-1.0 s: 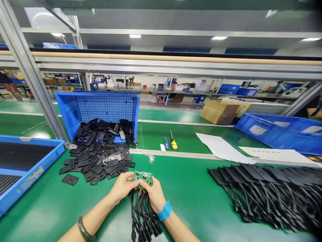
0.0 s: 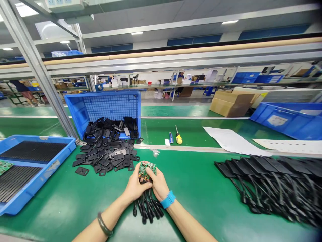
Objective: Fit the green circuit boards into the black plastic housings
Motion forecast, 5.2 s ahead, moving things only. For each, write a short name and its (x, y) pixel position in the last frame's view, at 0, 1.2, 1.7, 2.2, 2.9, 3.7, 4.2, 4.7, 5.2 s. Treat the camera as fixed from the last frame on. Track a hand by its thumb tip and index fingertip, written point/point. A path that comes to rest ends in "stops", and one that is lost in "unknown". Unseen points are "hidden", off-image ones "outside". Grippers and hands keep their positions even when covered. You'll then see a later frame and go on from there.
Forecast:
bunch of green circuit boards with black cables: (147, 173) hidden hidden (72, 168) stops
green circuit board with black cable: hidden hidden hidden (146, 166) (143, 164) (137, 171) (136, 173) (136, 176) (135, 175)
black plastic housing: hidden hidden (102, 128) (112, 134) (116, 144) (135, 171) (136, 173) stops
left hand: (153, 183)/(145, 163) (94, 132)/(89, 127) (104, 128)/(101, 126) (115, 134)/(114, 131) (121, 149)/(119, 139) (138, 173)/(137, 164) (137, 171)/(138, 167) (135, 169)/(135, 169) (134, 170)/(133, 169)

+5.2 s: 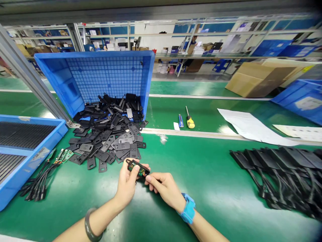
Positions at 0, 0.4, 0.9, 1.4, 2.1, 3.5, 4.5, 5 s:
green circuit board with black cable: (139, 170) (138, 169) (142, 176) (143, 176) (151, 191) hidden hidden hidden
black plastic housing: (139, 169) (138, 168) (142, 177) (143, 177) (150, 191) (147, 173) (185, 154) (191, 156)
black plastic housing cover: hidden hidden hidden (141, 145) (140, 145) (148, 171) hidden hidden
left hand: (139, 165)/(137, 162) (140, 163)/(138, 161) (148, 176)/(150, 177) (146, 180)/(149, 182) (155, 209)/(155, 195) (155, 184)/(153, 175) (126, 182)/(132, 165) (40, 169)/(44, 165)
right hand: (146, 175)/(145, 187) (143, 176)/(147, 189) (149, 175)/(143, 171) (148, 175)/(146, 177) (144, 146)/(143, 143) (152, 162)/(156, 161) (187, 158)/(184, 149) (157, 165)/(154, 155)

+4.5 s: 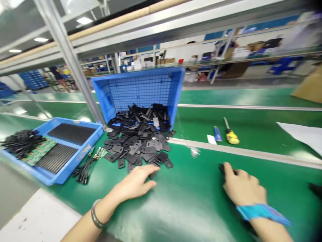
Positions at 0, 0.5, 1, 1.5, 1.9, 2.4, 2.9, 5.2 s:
black plastic housing: (225, 171) (237, 173) stops
green circuit board with black cable: hidden hidden (183, 165) (181, 164) (178, 168) (178, 169) (175, 171) hidden
black plastic housing: hidden hidden (140, 128) (161, 151) (173, 167) (175, 173) (174, 170) (173, 171)
left hand: (155, 183)/(161, 169) (88, 158)/(90, 155) (138, 138)/(145, 131) (159, 142)/(154, 139) (175, 172)/(173, 161) (180, 180)/(175, 168) (175, 171)/(173, 160) (193, 169)/(189, 165)
right hand: (228, 176)/(223, 165) (189, 175)/(184, 165) (185, 171)/(181, 178) (190, 173)/(188, 163) (189, 176)/(184, 171) (187, 174)/(181, 172) (184, 178)/(180, 175) (177, 180)/(171, 173)

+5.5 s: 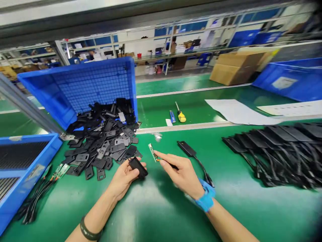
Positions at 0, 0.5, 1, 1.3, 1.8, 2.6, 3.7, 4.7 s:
green circuit board with black cable: (153, 153) (141, 167) (138, 172) (136, 171) (136, 171) (142, 177) (140, 171) hidden
black plastic housing: (138, 168) (139, 167) (136, 170) (135, 169) (135, 170) (142, 178) (138, 172) (142, 171)
black plastic housing cover: hidden hidden hidden hidden (131, 152) (131, 152) (129, 153) (142, 169)
left hand: (139, 169)/(139, 159) (144, 173)/(141, 158) (138, 165)/(137, 163) (136, 166)/(135, 163) (137, 167)/(135, 165) (148, 178)/(149, 175) (148, 177)/(146, 169) (154, 184)/(150, 169)
right hand: (163, 160)/(154, 152) (151, 179)/(142, 170) (145, 179)/(148, 179) (143, 177)/(150, 188) (142, 175)/(150, 185) (146, 174)/(143, 173) (137, 154)/(130, 148) (145, 164)/(147, 162)

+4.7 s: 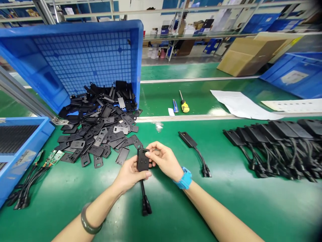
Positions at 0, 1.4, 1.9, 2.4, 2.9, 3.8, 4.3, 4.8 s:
black plastic housing: (122, 156) (122, 156) (122, 156) (122, 156) (127, 153) (130, 156) stops
black plastic housing: (143, 161) hidden (188, 136) stops
green circuit board with black cable: hidden hidden hidden (136, 145) (137, 148) (132, 154) (131, 157) (134, 155)
left hand: (153, 173)/(150, 158) (96, 177)/(100, 159) (31, 185)/(25, 178) (120, 157)/(120, 151) (137, 157)/(134, 149) (134, 157)/(130, 145) stops

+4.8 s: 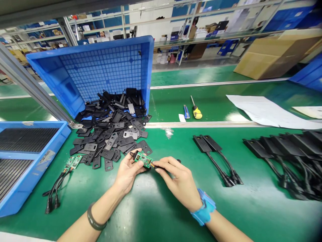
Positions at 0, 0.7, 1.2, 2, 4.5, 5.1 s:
green circuit board with black cable: (144, 160) (143, 161) (140, 163) (140, 165) (143, 163) (137, 159)
left hand: (144, 160)/(141, 149) (145, 161)/(142, 149) (141, 158)/(141, 154) (139, 159)/(137, 158) (150, 163)/(147, 160) (146, 162)/(143, 157)
right hand: (159, 168)/(152, 163) (157, 170)/(150, 166) (151, 174)/(151, 170) (148, 169)/(154, 178) (150, 157)/(151, 158) (143, 154)/(145, 145)

